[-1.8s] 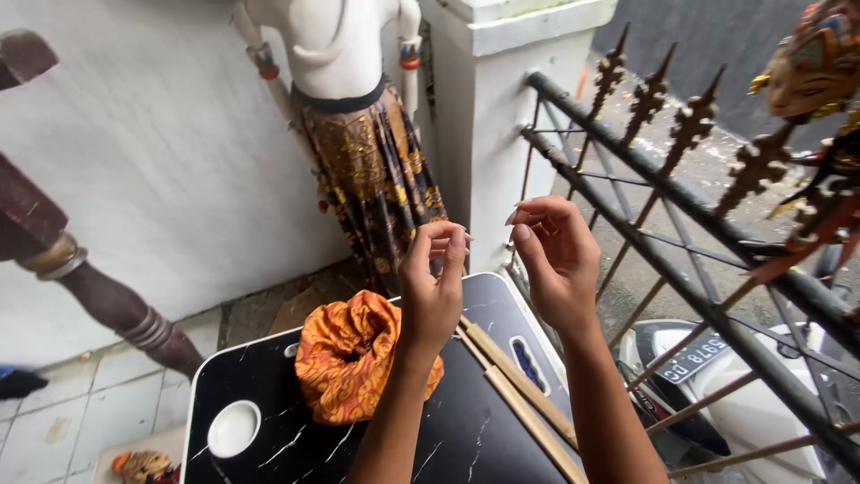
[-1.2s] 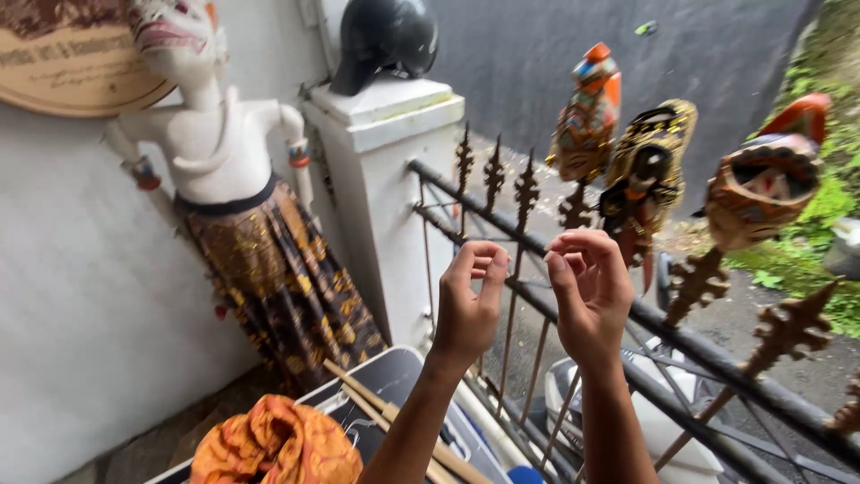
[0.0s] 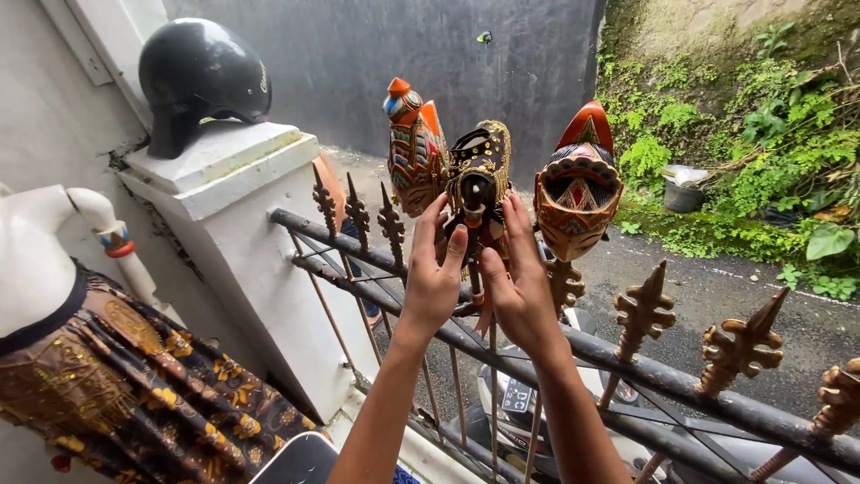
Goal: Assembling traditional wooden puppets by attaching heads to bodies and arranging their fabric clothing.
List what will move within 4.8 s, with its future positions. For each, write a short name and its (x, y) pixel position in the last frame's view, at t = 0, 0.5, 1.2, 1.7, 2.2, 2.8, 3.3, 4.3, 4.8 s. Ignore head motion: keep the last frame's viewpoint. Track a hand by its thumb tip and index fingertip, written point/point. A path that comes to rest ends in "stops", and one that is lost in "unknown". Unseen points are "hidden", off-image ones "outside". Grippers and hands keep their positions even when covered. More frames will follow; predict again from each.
wooden puppet torso with black and gold beaded costume: (478, 181) (479, 179) (471, 180) (326, 299) outside outside outside outside outside
left hand: (463, 225)/(445, 192) (458, 209)/(446, 186) (419, 239)/(429, 193) (289, 348)/(295, 304) outside outside outside outside outside
right hand: (487, 251)/(505, 198) (474, 231)/(500, 188) (460, 257)/(498, 191) (357, 358)/(375, 304) outside outside outside outside outside

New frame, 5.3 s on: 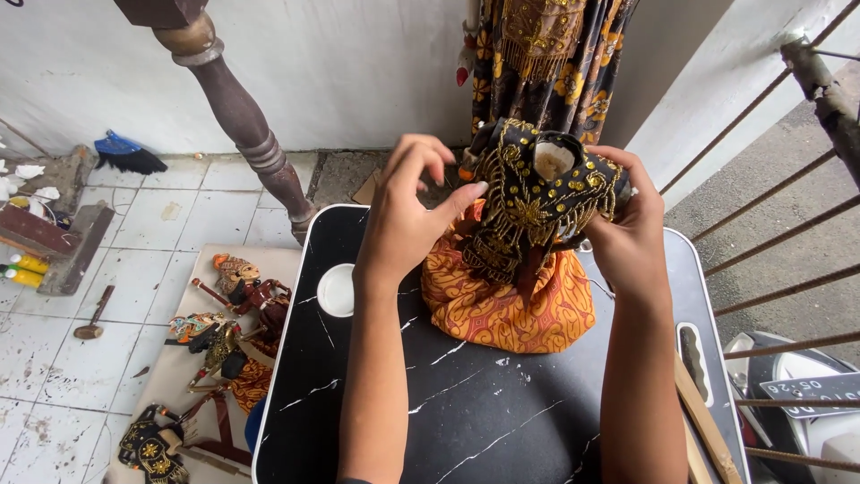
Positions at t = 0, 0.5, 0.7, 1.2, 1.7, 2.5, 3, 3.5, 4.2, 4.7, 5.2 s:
wooden puppet torso with black and gold beaded costume: (540, 196) (530, 202) (532, 200) (533, 199) (492, 171) (502, 172) (496, 169) (524, 177) (525, 189) (526, 199) (527, 214)
left hand: (482, 186)/(439, 187) (491, 224)/(477, 140) (494, 230)/(472, 134) (505, 208)/(482, 125) (449, 154)/(425, 116) (457, 156)/(435, 119) (452, 155)/(433, 120) (478, 170)/(470, 123) (474, 182)/(475, 139) (484, 185)/(484, 145) (496, 193)/(486, 162)
right hand: (575, 210)/(590, 158) (551, 198)/(575, 151) (564, 192)/(583, 148) (571, 182)/(598, 134) (561, 186)/(595, 148) (535, 215)/(538, 233) (536, 232)/(524, 191) (547, 184)/(601, 154) (539, 200)/(586, 152) (539, 225)/(569, 172) (541, 239)/(559, 188)

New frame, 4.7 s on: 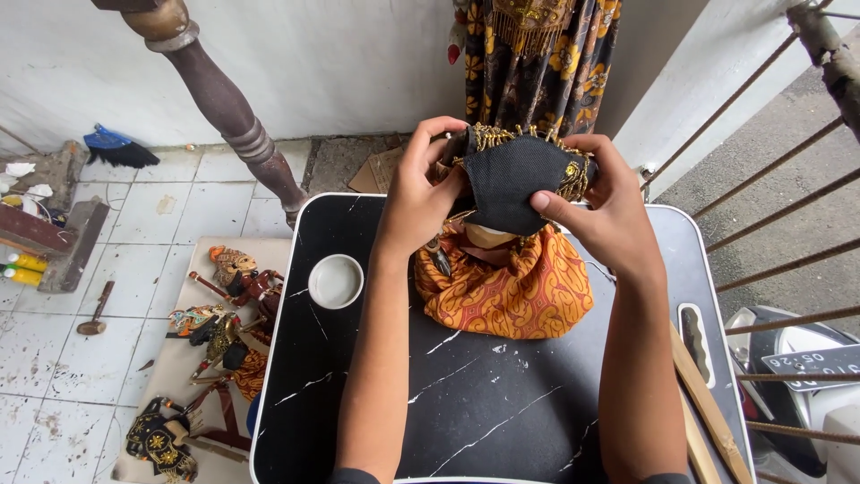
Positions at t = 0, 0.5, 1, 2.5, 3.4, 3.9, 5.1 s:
wooden puppet torso with black and gold beaded costume: (516, 181) (517, 197) (536, 191) (560, 184) (523, 197) (541, 182) (532, 183)
left hand: (470, 167)/(469, 124) (483, 176)/(472, 143) (456, 189)/(471, 163) (433, 163)/(506, 176) (441, 148)/(465, 149) (431, 150)/(459, 156) (478, 208)/(482, 150)
right hand: (530, 209)/(561, 150) (533, 223)/(551, 168) (539, 223)/(572, 155) (578, 224)/(609, 145) (539, 223)/(557, 163) (554, 217)/(594, 151) (540, 213)/(574, 148)

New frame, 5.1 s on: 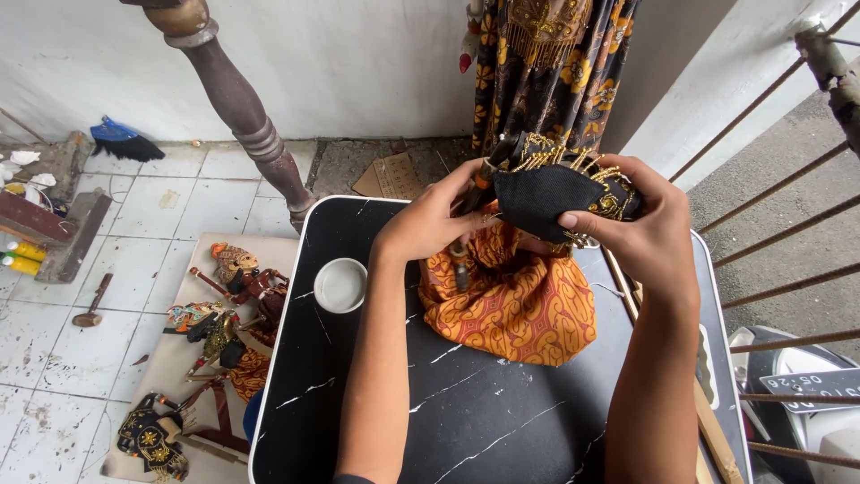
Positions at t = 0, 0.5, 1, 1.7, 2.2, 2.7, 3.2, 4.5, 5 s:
wooden puppet torso with black and gold beaded costume: (548, 195) (539, 194) (528, 204) (528, 208) (504, 227) (499, 248) (495, 258) (507, 237) (527, 205)
orange batik drawstring puppet skirt: (511, 301) (511, 301) (511, 301) (511, 301) (511, 301) (511, 301) (527, 320) (500, 228) (494, 222)
left hand: (493, 217)/(499, 160) (486, 211)/(495, 172) (479, 217)/(483, 192) (470, 220)/(484, 211) (468, 252)/(472, 226) (420, 167)/(444, 195) (474, 244)/(481, 237) (443, 172)/(457, 172) (451, 183)/(462, 182)
right hand: (555, 225)/(592, 163) (547, 226)/(584, 168) (541, 228)/(565, 169) (537, 241)/(550, 177) (524, 243)/(536, 195) (525, 259)/(529, 210) (516, 269)/(512, 220) (548, 259)/(544, 211) (564, 227)/(582, 174)

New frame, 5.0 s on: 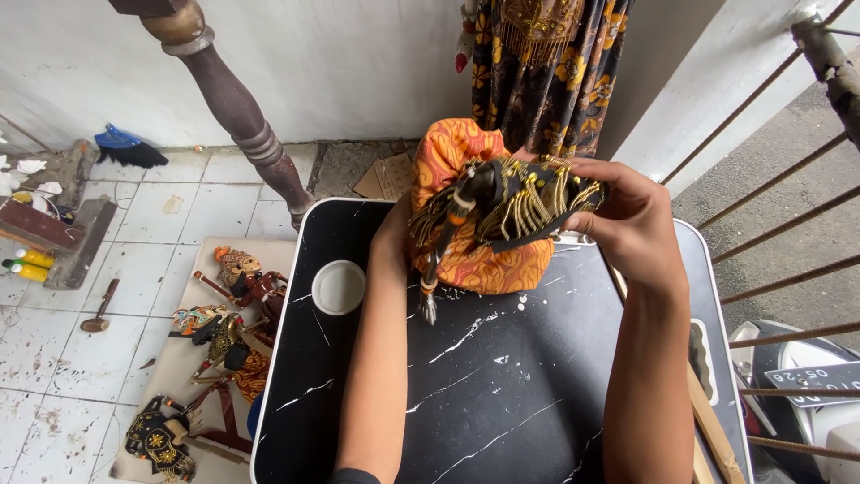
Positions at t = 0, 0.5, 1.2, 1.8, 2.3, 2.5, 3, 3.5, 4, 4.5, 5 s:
wooden puppet torso with black and gold beaded costume: (517, 204) (521, 172) (473, 312) (501, 237) (499, 250) (497, 250) (494, 262) stops
orange batik drawstring puppet skirt: (478, 222) (469, 215) (456, 203) (483, 238) (490, 247) (492, 253) (489, 267) stops
left hand: (444, 184)/(455, 182) (441, 199)/(451, 189) (432, 220)/(461, 205) (497, 259)/(518, 210) (491, 273)/(521, 230) (487, 280)/(514, 232) (465, 229)/(474, 203) (476, 204)/(484, 185) (471, 167)/(484, 153) (455, 195)/(455, 180) (468, 219)/(477, 204)
right hand: (552, 225)/(568, 173) (561, 190)/(574, 152) (545, 269)/(535, 252) (541, 266)/(534, 244) (549, 247)/(524, 204) (534, 271)/(517, 219) (525, 283)/(515, 233) (529, 279)/(516, 242) (514, 250)/(503, 229) (510, 237)/(484, 221) (508, 238)/(476, 229)

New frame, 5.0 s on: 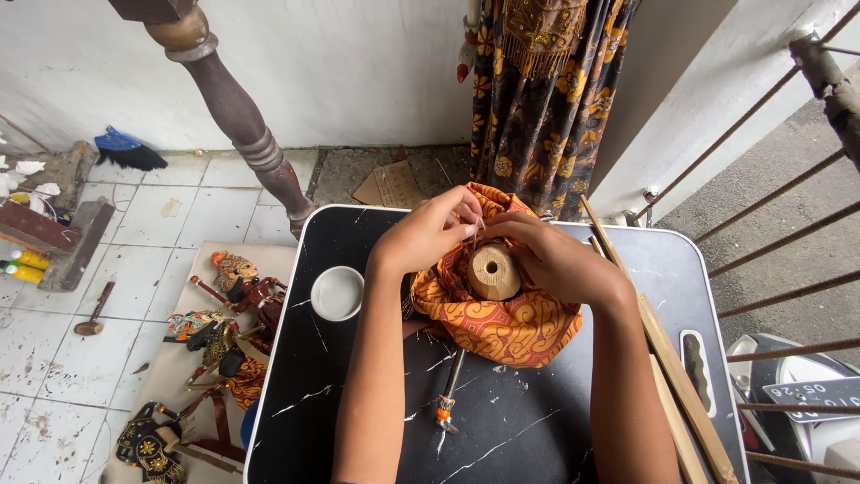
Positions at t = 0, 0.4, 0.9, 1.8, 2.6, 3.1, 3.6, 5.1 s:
wooden puppet torso with black and gold beaded costume: (492, 273) (491, 272) (496, 274) (496, 274) (489, 265) (485, 260) (504, 263) (502, 257)
left hand: (471, 228)/(480, 213) (474, 206)/(477, 191) (483, 215)/(490, 196) (448, 199)/(448, 205) (500, 227)/(489, 221) (498, 275)/(504, 232) (515, 286)/(514, 242) (453, 206)/(447, 220)
right hand: (511, 248)/(479, 238) (514, 250)/(476, 236) (514, 244)/(498, 231) (569, 246)/(560, 245) (564, 250)/(554, 227) (531, 267)/(523, 255) (539, 265)/(540, 271) (556, 249)/(575, 267)

